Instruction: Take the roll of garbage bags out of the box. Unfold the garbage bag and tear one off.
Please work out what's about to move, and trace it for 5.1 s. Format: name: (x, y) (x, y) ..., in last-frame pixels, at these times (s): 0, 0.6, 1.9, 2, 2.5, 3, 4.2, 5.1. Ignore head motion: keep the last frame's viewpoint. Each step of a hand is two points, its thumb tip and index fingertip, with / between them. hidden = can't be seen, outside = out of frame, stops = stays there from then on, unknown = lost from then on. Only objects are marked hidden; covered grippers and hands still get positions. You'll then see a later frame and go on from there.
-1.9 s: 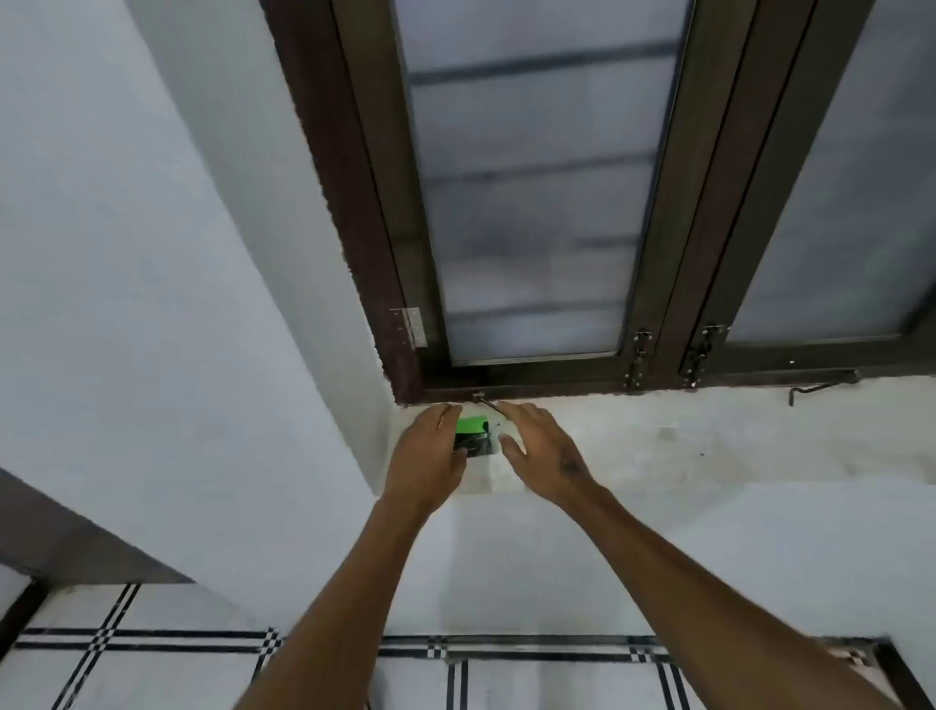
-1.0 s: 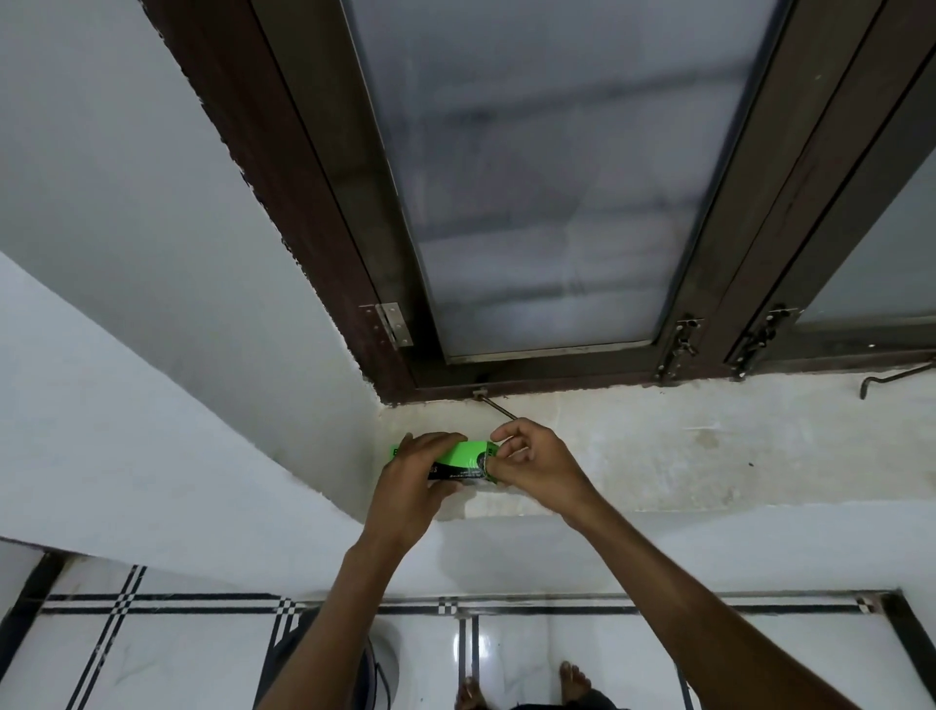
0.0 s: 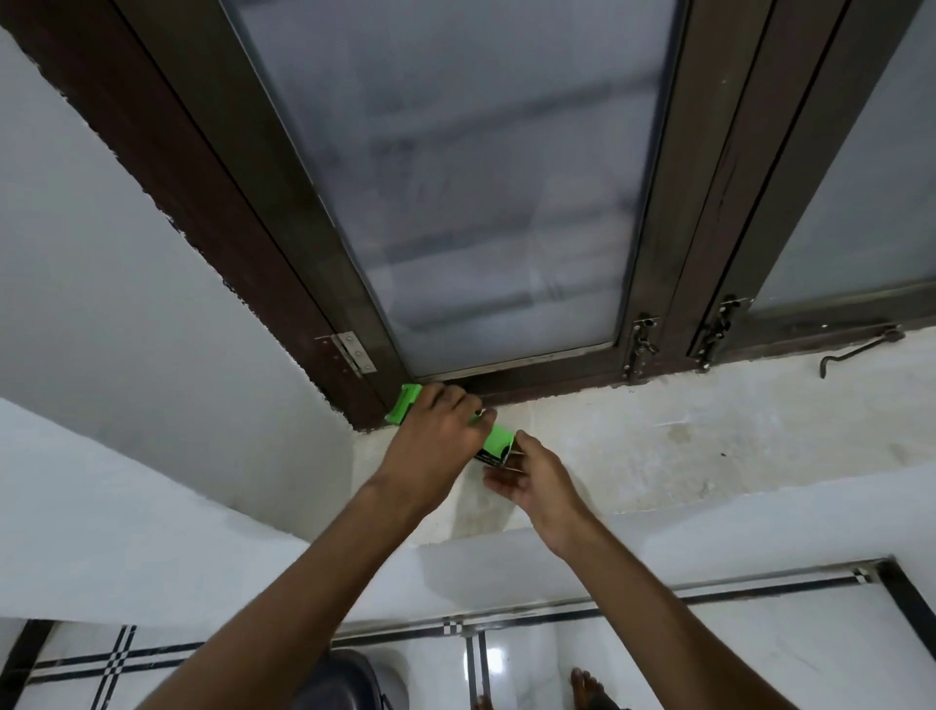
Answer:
green and black garbage bag box: (450, 426) (444, 447) (432, 471) stops
roll of black garbage bags: hidden (506, 458) (631, 454) (636, 454) (583, 461) (566, 461) (605, 452) (615, 456)
single black garbage bag: hidden hidden hidden hidden (697, 419) (768, 415) (796, 433) (815, 436)
left hand: (447, 450)/(483, 410) (445, 491)/(464, 433) (627, 453)/(632, 441) (620, 444)/(632, 438) (614, 431)/(593, 435) (603, 432)/(573, 430) (617, 419)/(615, 421) (630, 421)/(635, 418)
right hand: (516, 437)/(494, 444) (502, 464)/(501, 445) (636, 449)/(642, 436) (648, 437)/(650, 440) (774, 369)/(765, 368) outside (689, 405)/(698, 405) (644, 427)/(659, 433)

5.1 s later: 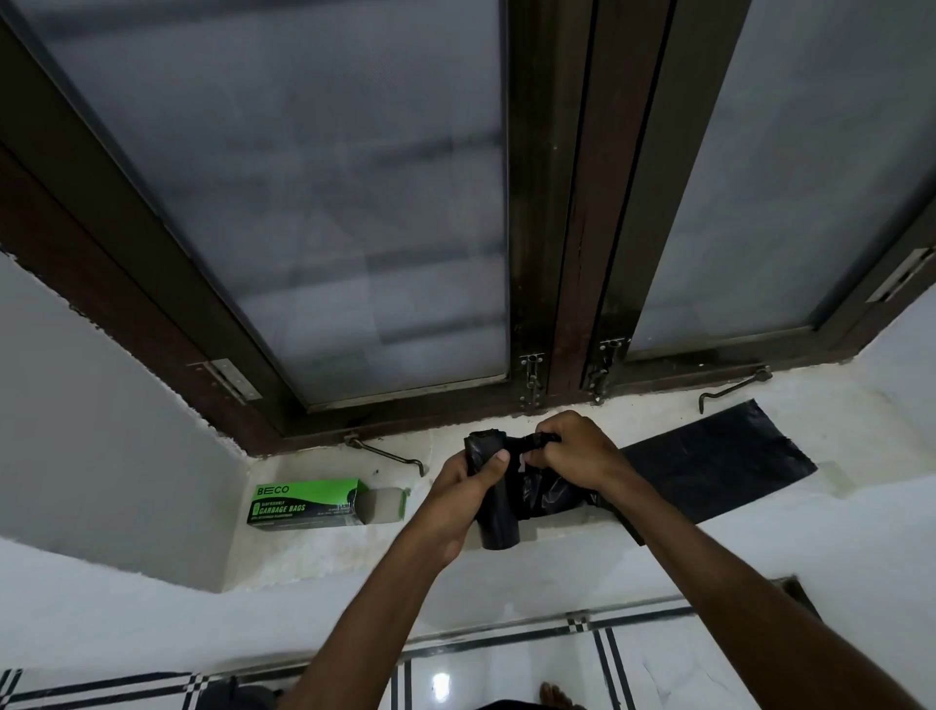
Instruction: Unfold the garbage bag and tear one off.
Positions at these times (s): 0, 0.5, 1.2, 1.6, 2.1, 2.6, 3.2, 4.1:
roll of black garbage bags: (493, 489) (472, 480) (475, 479) (475, 484) (474, 465) (460, 455) (467, 461) (416, 418)
left hand: (508, 454)/(516, 451) (486, 440)/(495, 439) (488, 443)/(491, 433) (489, 448)/(497, 441) (483, 430)/(491, 425) (462, 413)/(464, 409) (469, 418)/(469, 414) (411, 381)/(421, 381)
right hand: (528, 459)/(540, 465) (511, 446)/(506, 453) (502, 428)/(503, 452) (512, 439)/(515, 460) (521, 415)/(519, 431) (504, 451)/(510, 446) (503, 450)/(507, 452) (547, 435)/(550, 437)

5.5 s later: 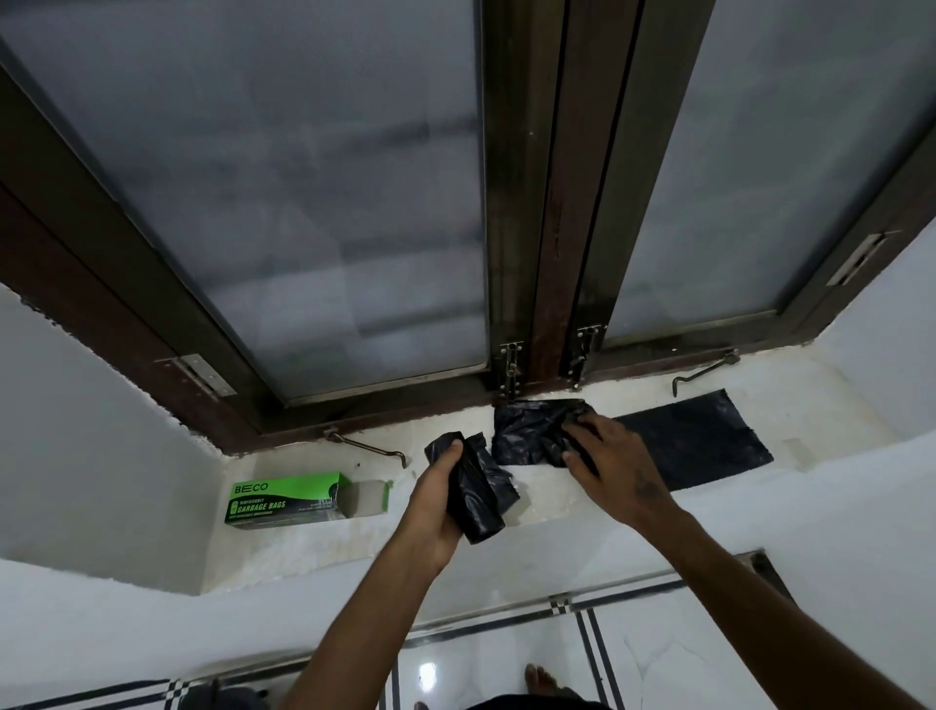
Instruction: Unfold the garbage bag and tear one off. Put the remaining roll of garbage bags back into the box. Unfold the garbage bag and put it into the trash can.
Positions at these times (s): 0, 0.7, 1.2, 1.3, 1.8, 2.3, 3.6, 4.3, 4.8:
green and black garbage bag box: (287, 501) (287, 501) (287, 501) (287, 501) (294, 495) (321, 496) (325, 493) (288, 506) (281, 509)
roll of black garbage bags: (468, 487) (429, 452) (399, 468) (402, 466) (368, 470) (377, 482) hidden hidden hidden
left hand: (467, 446)/(484, 451) (408, 434)/(411, 420) (354, 485)/(357, 474) (340, 492)/(335, 465) (328, 523)/(318, 472) (358, 522)/(345, 468) (361, 520)/(344, 466) (301, 534)/(297, 481) (509, 484)/(521, 465)
right hand: (569, 452)/(569, 429) (452, 471)/(463, 418) (420, 463)/(417, 451) (420, 467)/(414, 457) (387, 473)/(380, 462) (380, 478)/(385, 439) (380, 483)/(374, 477) (396, 487)/(374, 496) (666, 424)/(652, 419)

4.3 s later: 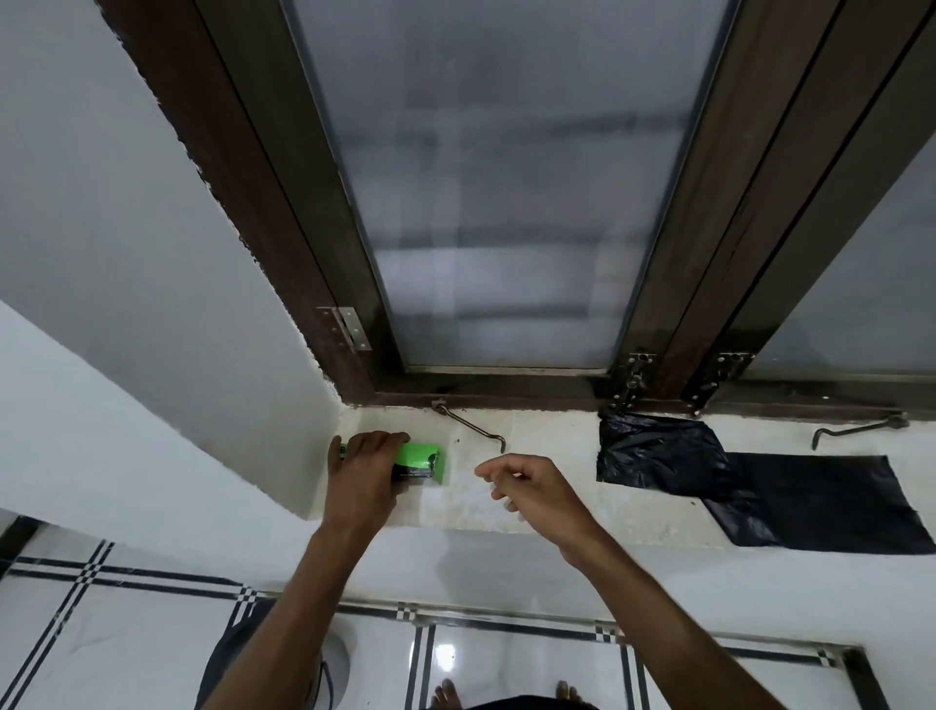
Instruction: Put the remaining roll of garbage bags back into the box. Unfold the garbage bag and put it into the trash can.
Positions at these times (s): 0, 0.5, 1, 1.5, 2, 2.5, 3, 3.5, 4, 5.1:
single black garbage bag: (755, 490) (755, 490) (740, 489) (731, 526) outside outside outside outside outside outside
left hand: (398, 491)/(402, 442) (614, 496)/(629, 480) (779, 526)/(791, 524) (740, 589)/(723, 598) outside outside outside outside outside outside
right hand: (498, 471)/(476, 473) (805, 477)/(787, 467) (906, 517)/(907, 522) (722, 642)/(785, 664) outside outside outside outside outside outside

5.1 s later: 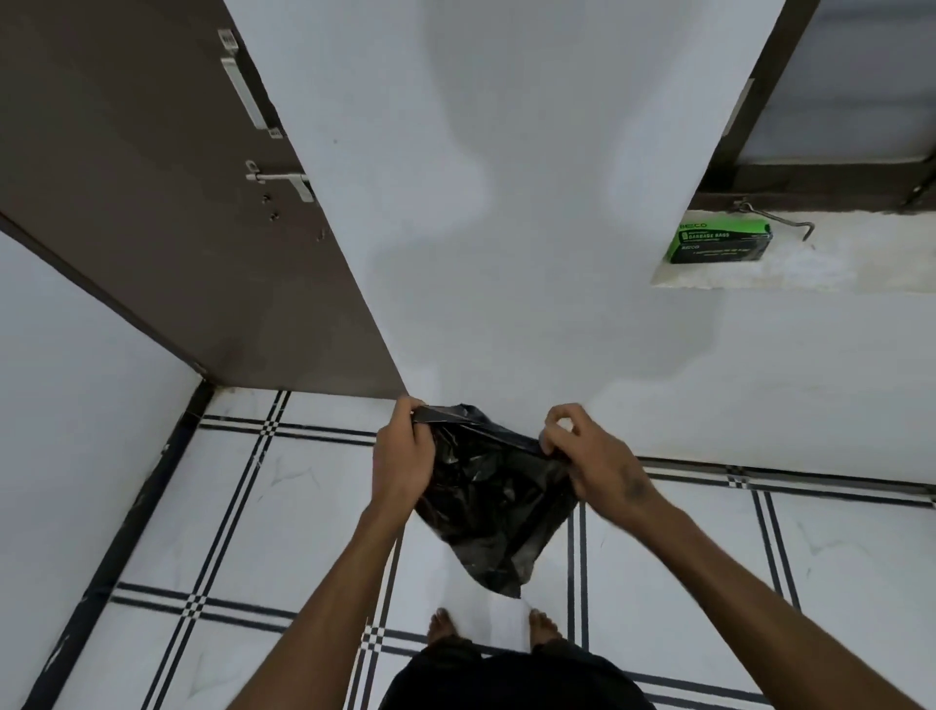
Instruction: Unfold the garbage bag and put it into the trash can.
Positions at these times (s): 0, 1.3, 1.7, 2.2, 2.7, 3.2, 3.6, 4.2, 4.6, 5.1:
single black garbage bag: (491, 490) (425, 466) (390, 444) (398, 477) (406, 466) (416, 512) (406, 498) (427, 504) (450, 505) (471, 481)
left hand: (417, 416)/(429, 418) (352, 425)/(337, 428) (330, 409)/(333, 408) (300, 459)/(305, 437) (332, 479)/(326, 426) (311, 503)/(329, 491) (311, 485)/(314, 464) (342, 472)/(345, 456) (373, 470)/(385, 464) (400, 459)/(412, 455)
right hand: (573, 467)/(544, 449) (541, 443)/(522, 432) (483, 453)/(441, 437) (509, 483)/(515, 479) (485, 481)/(490, 485) (526, 487)/(525, 479) (510, 499)/(506, 481) (519, 502)/(509, 481) (528, 502)/(513, 461) (529, 494)/(519, 453)

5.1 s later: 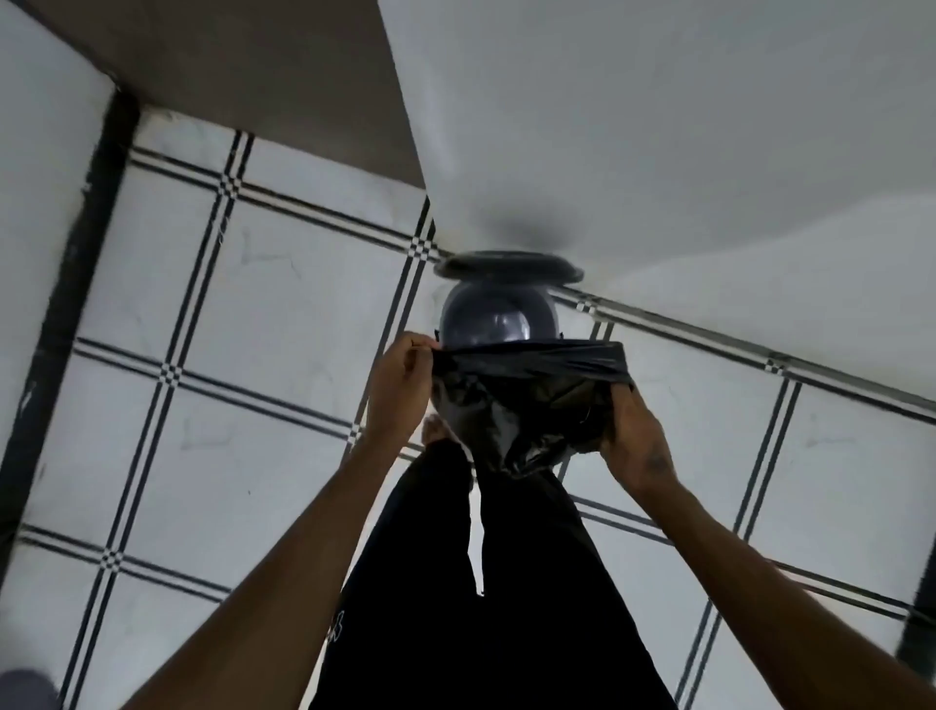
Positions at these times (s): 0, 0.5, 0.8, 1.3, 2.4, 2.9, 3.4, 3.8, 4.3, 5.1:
single black garbage bag: (524, 403) (506, 367) (510, 352) (498, 350) (496, 336) (499, 308) (495, 315) (496, 318) (498, 325) (501, 326)
left hand: (423, 351)/(442, 351) (431, 356)/(457, 346) (479, 348)/(458, 335) (446, 336)/(455, 311) (446, 303)/(445, 315) (454, 260)/(452, 268) (436, 324)/(440, 321) (443, 341)/(434, 328) (448, 368)/(443, 364) (446, 378)/(448, 380)
right hand: (598, 427)/(600, 367) (565, 366)/(569, 326) (561, 370)/(566, 326) (548, 360)/(550, 335) (555, 313)/(545, 311) (543, 278)/(539, 273) (558, 317)/(550, 307) (559, 353)/(557, 340) (547, 381)/(550, 367) (539, 388)/(536, 373)

